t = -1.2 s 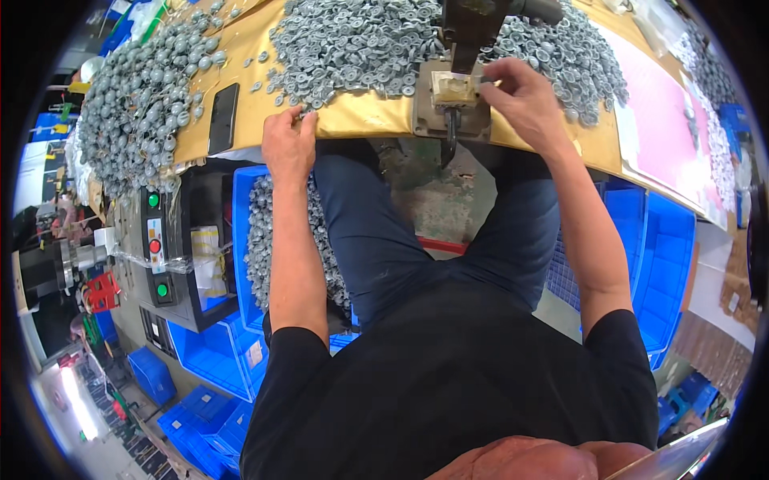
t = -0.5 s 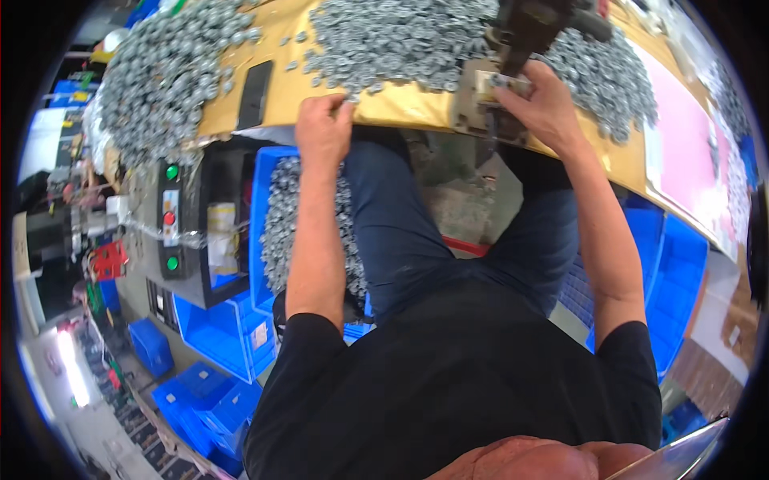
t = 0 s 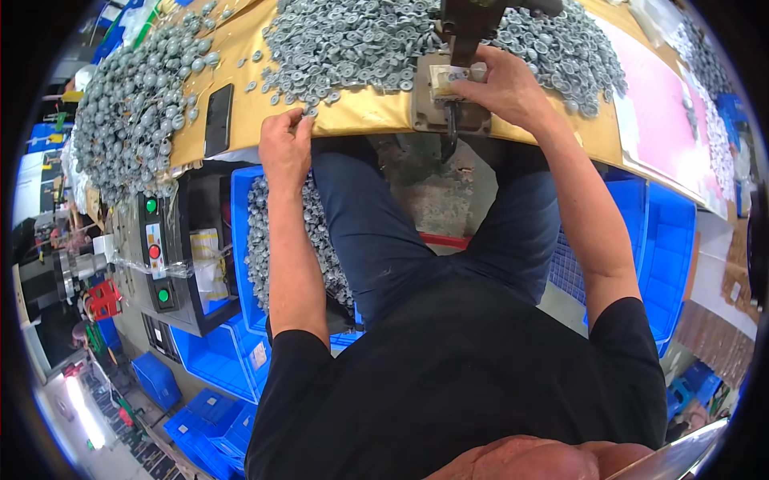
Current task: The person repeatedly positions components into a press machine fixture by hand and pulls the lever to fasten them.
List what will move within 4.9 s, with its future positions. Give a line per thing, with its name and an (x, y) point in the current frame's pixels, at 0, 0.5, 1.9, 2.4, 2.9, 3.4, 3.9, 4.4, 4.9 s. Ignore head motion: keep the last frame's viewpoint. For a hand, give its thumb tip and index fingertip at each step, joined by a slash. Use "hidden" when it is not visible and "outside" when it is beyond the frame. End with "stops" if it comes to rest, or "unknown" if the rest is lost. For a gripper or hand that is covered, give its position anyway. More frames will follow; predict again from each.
grey round button back: (308, 112) (314, 106) (446, 74) hidden hidden hidden hidden hidden hidden
left hand: (308, 118)/(300, 112) (312, 110)/(303, 106) (444, 73)/(438, 67) (446, 76)/(440, 67) (452, 68)/(448, 64) (276, 174)/(267, 168) (321, 101)/(313, 96) (317, 114)/(312, 100) (315, 116)/(310, 106)
right hand: (458, 81)/(464, 63) (465, 76)/(467, 77) (518, 1)/(497, 12) (622, 17)/(583, 20) unknown

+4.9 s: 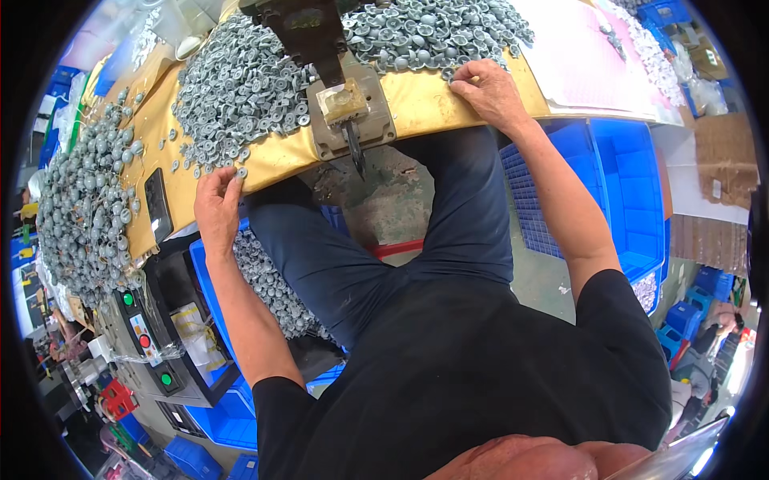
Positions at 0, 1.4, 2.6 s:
grey domed button cap: (455, 82) (356, 93) (340, 93)
grey round button back: (242, 173) (342, 92) hidden
left hand: (237, 177)/(231, 169) (338, 93)/(332, 87) (328, 95)/(323, 90)
right hand: (457, 82)/(461, 77) (367, 70)/(370, 71) unknown

